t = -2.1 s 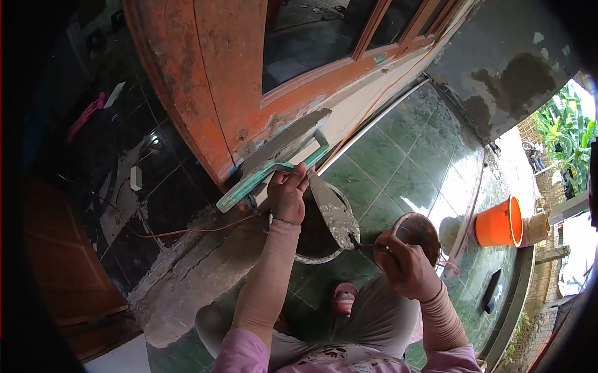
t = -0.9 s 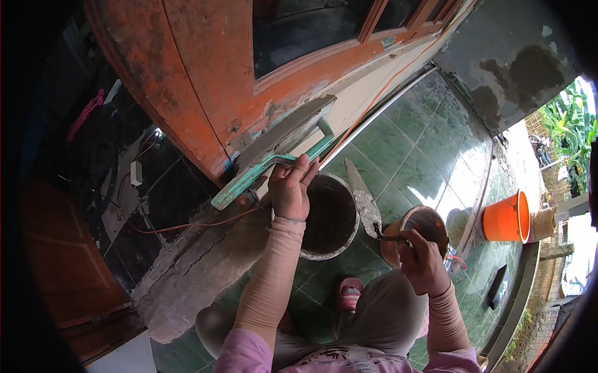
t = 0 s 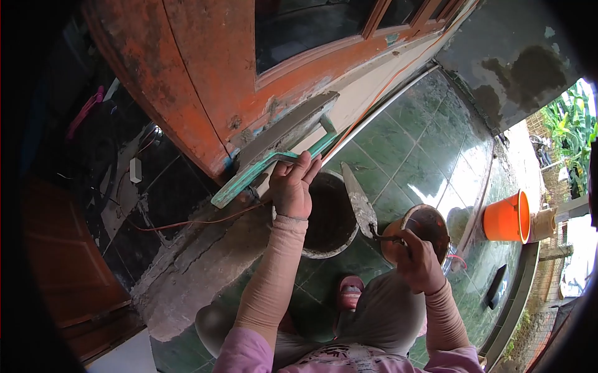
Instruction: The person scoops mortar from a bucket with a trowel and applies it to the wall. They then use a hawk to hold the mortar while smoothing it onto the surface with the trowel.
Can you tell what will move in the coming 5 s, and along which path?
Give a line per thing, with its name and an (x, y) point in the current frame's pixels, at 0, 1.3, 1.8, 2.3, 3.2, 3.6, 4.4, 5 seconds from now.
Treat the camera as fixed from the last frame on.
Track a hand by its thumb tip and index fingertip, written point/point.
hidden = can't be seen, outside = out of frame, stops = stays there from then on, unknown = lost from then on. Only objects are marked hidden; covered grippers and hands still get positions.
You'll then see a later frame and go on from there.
pointed metal trowel: (363, 207) (362, 204) (359, 207) (359, 207) (361, 205) (362, 205) (361, 207) (332, 222)
right hand: (397, 247)/(398, 239) (396, 245)/(396, 238) (393, 245)/(394, 239) (393, 244)/(394, 236) (395, 244)/(396, 235) (396, 242)/(397, 235) (395, 243)/(395, 236) (360, 240)/(364, 235)

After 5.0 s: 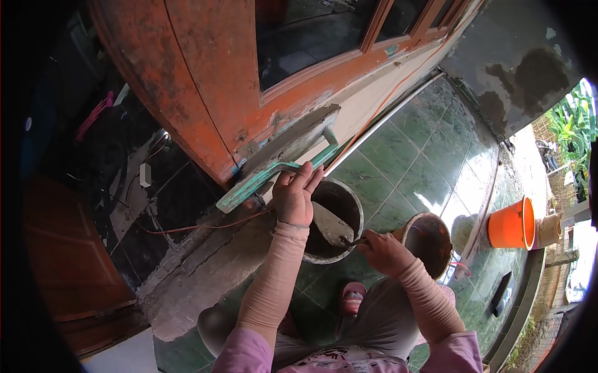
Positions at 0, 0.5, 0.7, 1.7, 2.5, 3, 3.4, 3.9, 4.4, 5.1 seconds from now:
green plastering float: (280, 156) (276, 157) (275, 158) (277, 158) (285, 153) (296, 144) (306, 136) (318, 129) (336, 115) (359, 109)
pointed metal trowel: (334, 228) (334, 221) (330, 221) (328, 223) (329, 225) (332, 226) (338, 225) (344, 223) (352, 224) (360, 229)
left hand: (305, 164)/(304, 158) (301, 168)/(300, 161) (299, 169)/(299, 162) (302, 166)/(300, 160) (312, 156)/(310, 157) (324, 145)/(321, 149) (334, 138)/(329, 141) (347, 128)/(342, 133) (363, 115)/(358, 120) (384, 108)/(379, 113)
right hand: (360, 246)/(364, 241) (354, 233)/(361, 230) (352, 233)/(358, 231) (352, 237)/(354, 238) (346, 234)/(354, 231) (349, 233)/(356, 230) (354, 231)/(359, 229) (360, 230)/(363, 227) (365, 229)/(370, 228) (375, 230)/(378, 227)

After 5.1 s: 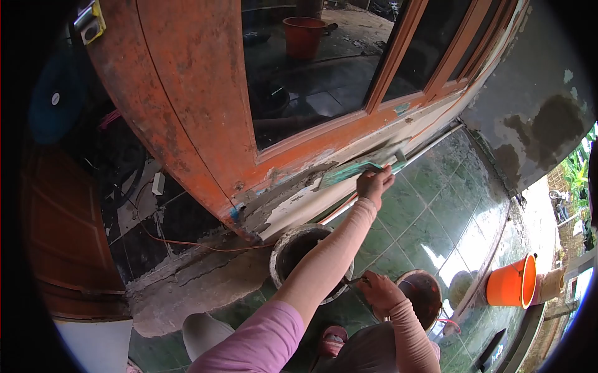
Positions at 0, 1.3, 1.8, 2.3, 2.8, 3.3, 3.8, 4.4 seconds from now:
green plastering float: (364, 164) (219, 264) (244, 244) (245, 234) stops
pointed metal trowel: (346, 280) (332, 242) (338, 235) (342, 235) (345, 236) (341, 236) (338, 236) (335, 236)
left hand: (389, 166)/(383, 170) (227, 290)/(223, 271) (244, 267)/(240, 248) (244, 259)/(240, 242) (247, 258)/(242, 245) stops
right hand: (359, 283)/(364, 280) (352, 271)/(356, 268) (353, 272)/(356, 270) (358, 270)/(360, 268) (362, 271)/(364, 268) (359, 271)/(362, 268) (358, 270)/(360, 266) (356, 267)/(358, 266)

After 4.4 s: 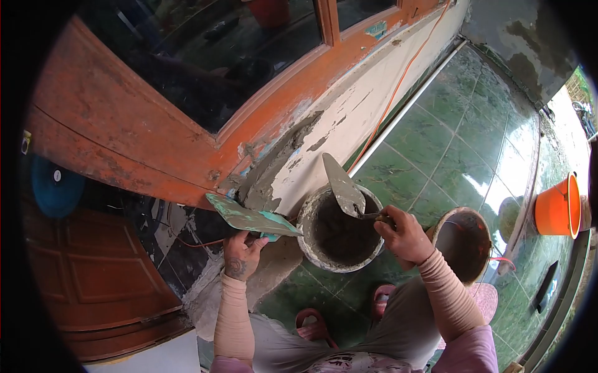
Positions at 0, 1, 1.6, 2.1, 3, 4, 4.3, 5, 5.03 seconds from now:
pointed metal trowel: (347, 193) (329, 197) (286, 195) (281, 186) (304, 156) (305, 179) (290, 196) (289, 186) (289, 187)
right hand: (379, 224)/(382, 221) (370, 217)/(375, 205) (326, 205)/(328, 196) (320, 191)/(323, 182) (339, 169)/(341, 164) (343, 186)/(345, 178) (329, 199)/(330, 192) (327, 188)/(329, 180) (328, 188)/(330, 180)

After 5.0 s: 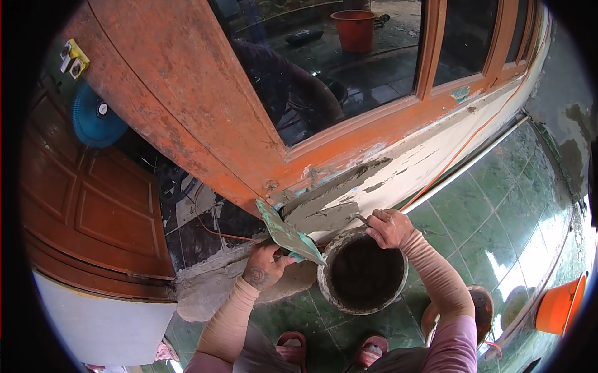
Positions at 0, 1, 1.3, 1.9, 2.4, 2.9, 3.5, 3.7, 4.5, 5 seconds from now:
pointed metal trowel: (331, 216) (340, 220) (342, 223) (341, 209) (338, 205) (336, 202) (336, 199) (339, 197) (405, 166) (383, 274)
right hand: (367, 230)/(371, 224) (375, 232)/(379, 225) (378, 232)/(383, 224) (379, 219)/(385, 211) (378, 216)/(384, 207) (374, 216)/(380, 207) (374, 215)/(378, 206) (378, 213)/(382, 206) (422, 203)/(425, 201) (411, 294)/(414, 290)

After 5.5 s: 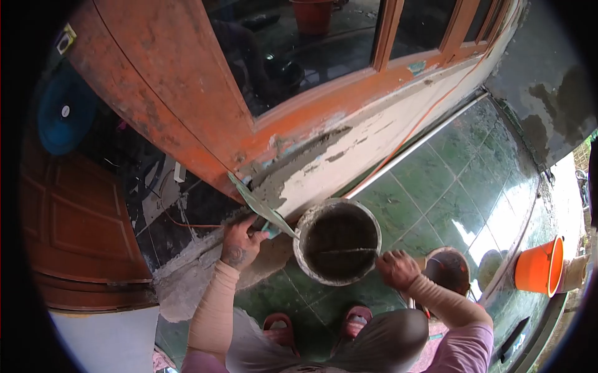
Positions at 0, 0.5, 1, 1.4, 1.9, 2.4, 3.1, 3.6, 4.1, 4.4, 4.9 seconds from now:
pointed metal trowel: (350, 251) (354, 244) (378, 186) (362, 222) (384, 265) (386, 250) (407, 267) (373, 249) (386, 258) (401, 267) (412, 213)
right hand: (384, 264)/(382, 260) (380, 267)/(384, 262) (415, 244)/(415, 244) (404, 262)/(405, 260) (412, 283)/(413, 280) (417, 278)/(419, 267) (434, 282)/(436, 274) (399, 271)/(395, 270) (413, 273)/(412, 275) (427, 281)/(428, 285) (438, 249)/(441, 239)

